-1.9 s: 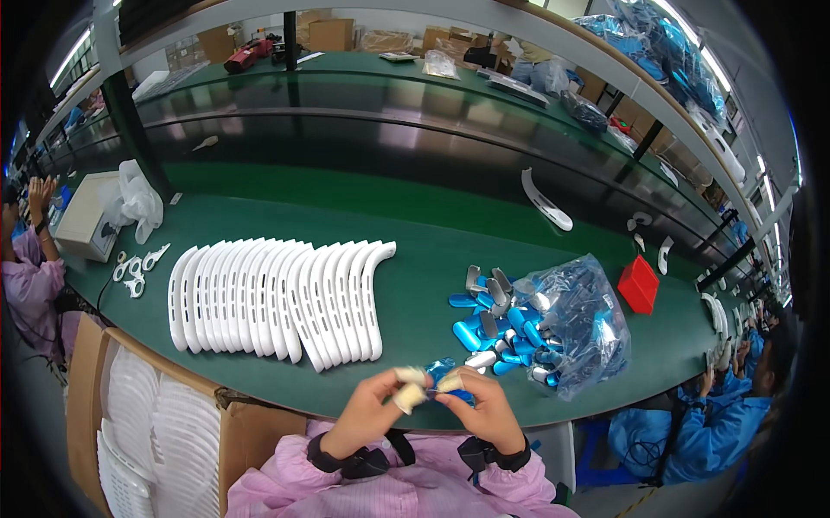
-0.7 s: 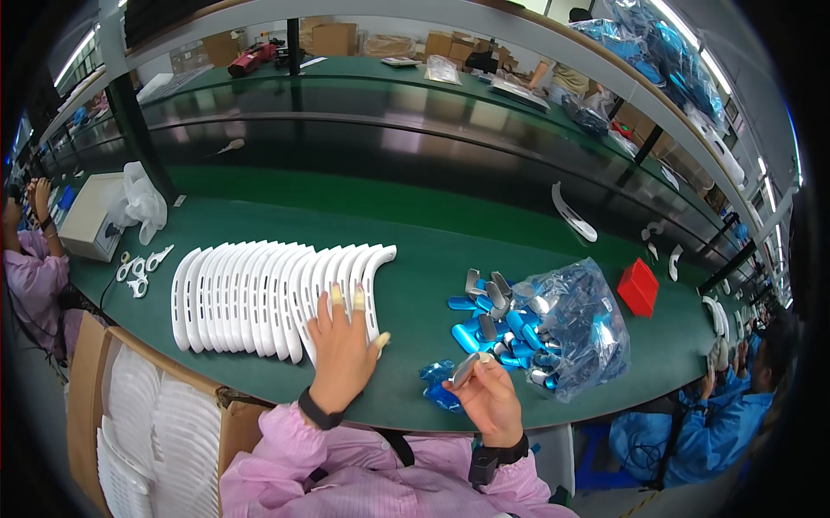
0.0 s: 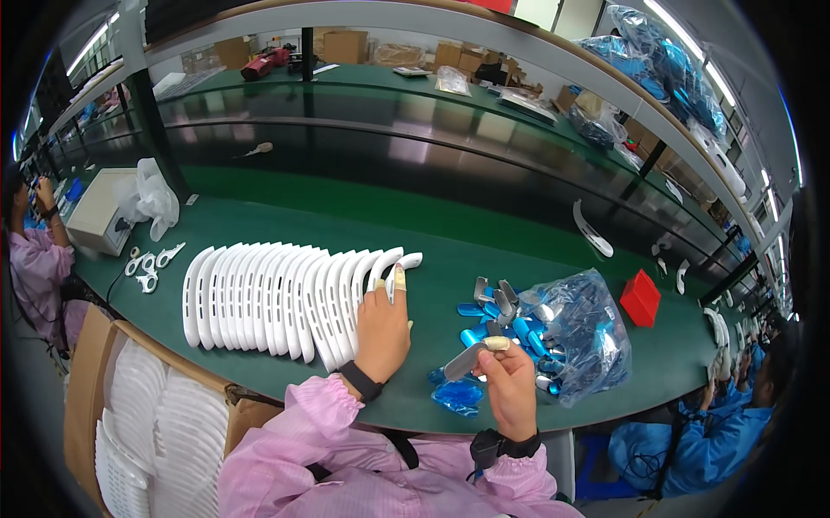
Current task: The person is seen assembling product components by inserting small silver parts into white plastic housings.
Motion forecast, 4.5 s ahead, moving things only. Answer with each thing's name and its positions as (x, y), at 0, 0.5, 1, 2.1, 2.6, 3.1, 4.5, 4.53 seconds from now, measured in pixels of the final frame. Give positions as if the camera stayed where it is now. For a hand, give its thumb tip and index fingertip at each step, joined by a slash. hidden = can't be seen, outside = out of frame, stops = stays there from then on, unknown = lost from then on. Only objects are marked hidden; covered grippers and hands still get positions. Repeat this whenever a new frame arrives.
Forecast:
white curved plastic housing: (393, 281) (433, 344) (431, 359) (406, 319) (572, 238) stops
small silver oval insert: (463, 363) (452, 353) (430, 382) (413, 334) hidden hidden hidden hidden
small silver oval insert: hidden hidden hidden hidden hidden (441, 366) (443, 383) (442, 385)
left hand: (402, 321)/(400, 272) (419, 376)/(404, 313) (420, 420)/(413, 345) (399, 359)/(387, 319) (382, 360)/(386, 337) (439, 403)/(439, 356) (429, 411)/(422, 402) (430, 414)/(421, 406)
right hand: (483, 354)/(482, 343) (469, 349)/(467, 337) (436, 376)/(438, 362) (431, 376)/(426, 354) (464, 341)/(474, 329) (434, 377)/(439, 373) (453, 389)/(447, 381) (453, 386)/(445, 383)

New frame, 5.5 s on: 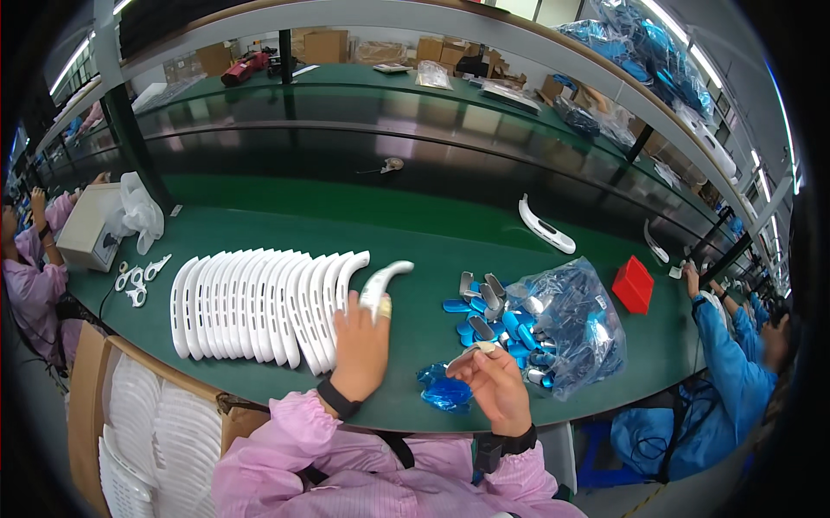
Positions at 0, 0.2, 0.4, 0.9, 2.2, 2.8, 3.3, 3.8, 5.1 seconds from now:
white curved plastic housing: (373, 293) (400, 311) (414, 345) (407, 353) (562, 229) stops
white curved plastic housing: (342, 293) (342, 293) (342, 293) (342, 293) (344, 295) (347, 319) stops
small silver oval insert: (462, 360) (454, 356) (427, 363) (407, 377) (426, 213) stops
small silver oval insert: hidden hidden hidden hidden hidden (435, 307) (423, 378) (420, 384) (411, 392)
left hand: (377, 332)/(375, 293) (387, 353)/(384, 304) (401, 399)/(391, 331) (410, 403)/(399, 351) (355, 350)/(357, 330) (404, 380)/(393, 339) (417, 407)/(419, 369) (413, 407)/(419, 379) (405, 398)/(397, 366)
right hand: (480, 355)/(471, 352) (471, 352)/(465, 338) (445, 359)/(438, 344) (427, 375)/(423, 360) (440, 293)/(441, 272) (440, 307)/(438, 303) (423, 390)/(429, 385) (414, 396)/(417, 387) (422, 395)/(412, 366)

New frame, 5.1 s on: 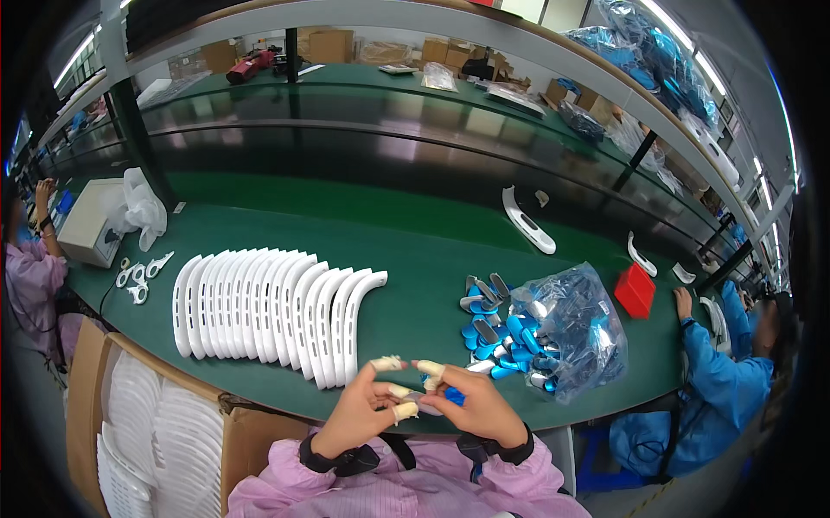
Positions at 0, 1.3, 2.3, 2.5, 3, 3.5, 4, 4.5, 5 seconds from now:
white curved plastic housing: (351, 320) (353, 306) (413, 347) (413, 346) (413, 346) (423, 355) (421, 362) (423, 371) (413, 347)
small silver oval insert: (415, 395) (456, 365) (428, 369) (425, 374) (431, 369) (431, 376) (422, 385) (425, 387) (411, 353)
left hand: (409, 400)/(401, 369) (359, 354)/(356, 316) (406, 395)/(411, 384) (405, 393)/(408, 384) (404, 392)/(409, 380) (395, 385)/(404, 376) (408, 407)/(399, 373) (413, 412)/(396, 373) (407, 381)/(388, 352)
right hand: (426, 398)/(416, 369) (467, 363)/(459, 357) (443, 371)/(440, 354) (439, 373)/(433, 360) (443, 372)/(438, 360) (447, 372)/(444, 355) (433, 383)/(435, 364) (436, 374)/(454, 341) (417, 397)/(420, 363)

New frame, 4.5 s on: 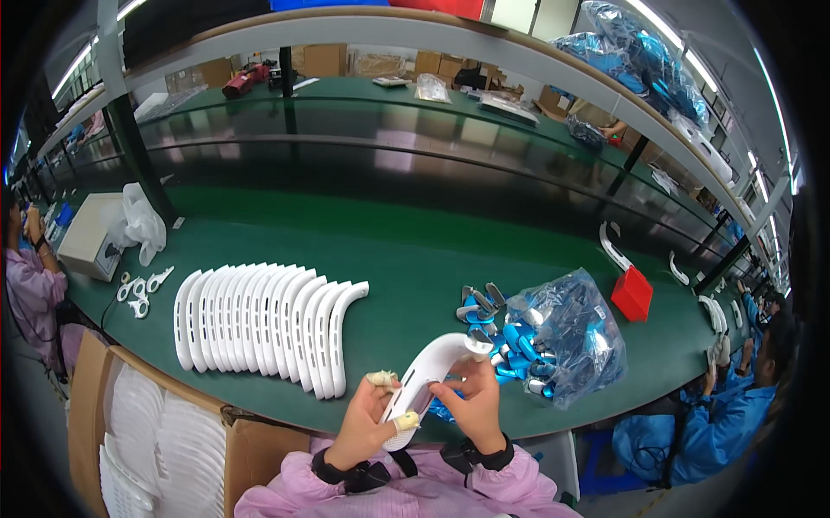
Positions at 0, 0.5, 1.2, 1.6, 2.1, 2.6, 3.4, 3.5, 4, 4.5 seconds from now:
white curved plastic housing: (419, 379) (410, 359) (414, 366) (414, 365) (431, 369) (459, 369) (491, 334) (489, 304) (504, 221) (504, 221)
small silver oval insert: (423, 395) (409, 363) hidden hidden (405, 378) (418, 344) (435, 297) (437, 292) hidden hidden
left hand: (412, 420)/(394, 383) (405, 390)/(387, 363) (405, 401)/(382, 380) (402, 400)/(383, 375) (394, 401)/(381, 364) (402, 403)/(382, 372) (378, 372)/(378, 354) (375, 372)/(377, 359) (378, 384)/(359, 347) (378, 388)/(372, 366)
right hand: (433, 383)/(450, 350) (416, 405)/(418, 373) (414, 381)/(422, 377) (430, 370)/(436, 369) (426, 376)/(429, 367) (413, 375)/(434, 344) (427, 366)/(417, 354) (435, 328)/(428, 323) (379, 385)/(378, 383) (471, 366)/(473, 353)

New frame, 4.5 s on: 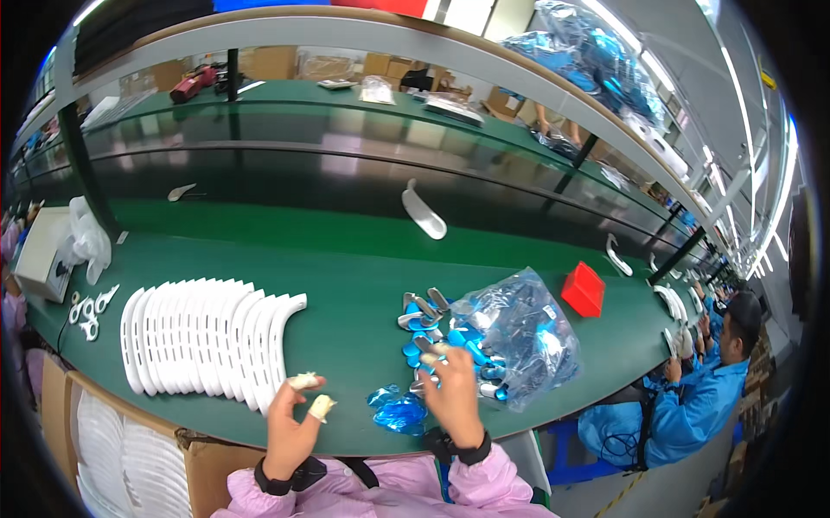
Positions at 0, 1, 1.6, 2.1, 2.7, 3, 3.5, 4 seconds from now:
small silver oval insert: hidden hidden hidden hidden (367, 425) (369, 433) (346, 423) (358, 441)
left hand: (326, 403)/(318, 381) (364, 451)/(372, 447) (387, 466)/(379, 450) (386, 488)/(387, 463) (377, 446)/(368, 409) (371, 448)/(371, 415) (349, 432)/(357, 421) (361, 449)/(356, 439)
right hand: (421, 375)/(422, 362) (451, 349)/(452, 344) (432, 372)/(431, 365) (414, 396)/(412, 386) (378, 438)/(383, 425) (369, 446)/(374, 437) (419, 400)/(421, 394) (376, 446)/(364, 420)

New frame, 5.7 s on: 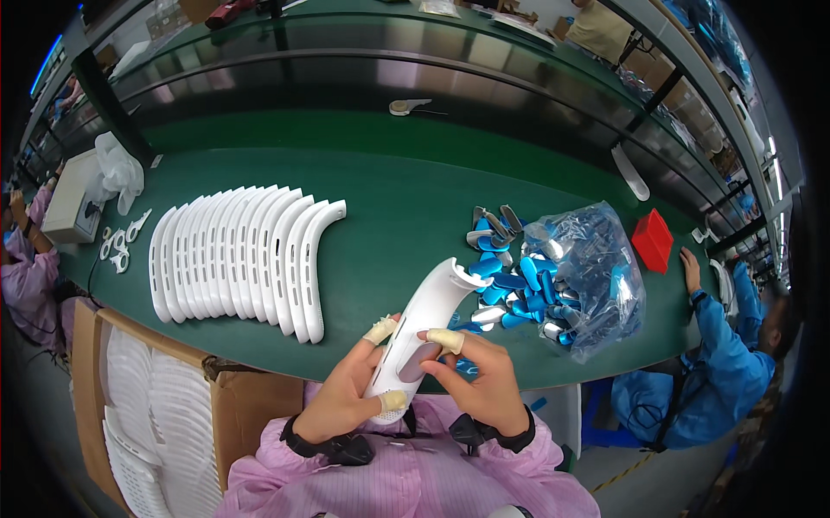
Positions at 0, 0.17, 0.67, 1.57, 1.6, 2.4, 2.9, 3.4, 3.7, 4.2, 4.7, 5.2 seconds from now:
white curved plastic housing: (418, 334) (419, 331) (418, 331) (415, 338) (417, 341) (419, 369) (413, 357) (391, 238) (454, 132) stops
small silver oval insert: (419, 361) (417, 364) (420, 355) (415, 362) (416, 366) (417, 389) (420, 375) (414, 241) hidden hidden hidden hidden
small silver oval insert: hidden hidden hidden hidden hidden hidden hidden hidden hidden (427, 334) (422, 364) (399, 354)
left hand: (409, 401)/(397, 320) (410, 400)/(401, 319) (417, 389)/(404, 318) (410, 385)/(398, 322) (412, 387)/(398, 324) (403, 414)/(408, 340) (409, 397)/(398, 335) (335, 313)/(325, 266) (284, 300)/(278, 274) (410, 369)/(406, 315) (422, 389)/(422, 349) (401, 369)/(405, 350)
right hand: (427, 370)/(423, 336) (425, 372)/(419, 339) (426, 366)/(427, 331) (418, 364)/(459, 301) (420, 362)/(462, 301) (428, 391)/(429, 350) (431, 362)/(428, 326) (418, 311)/(414, 288) (476, 208)/(488, 192) (443, 325)/(430, 321) (423, 385)/(432, 373) (478, 336)/(485, 332)

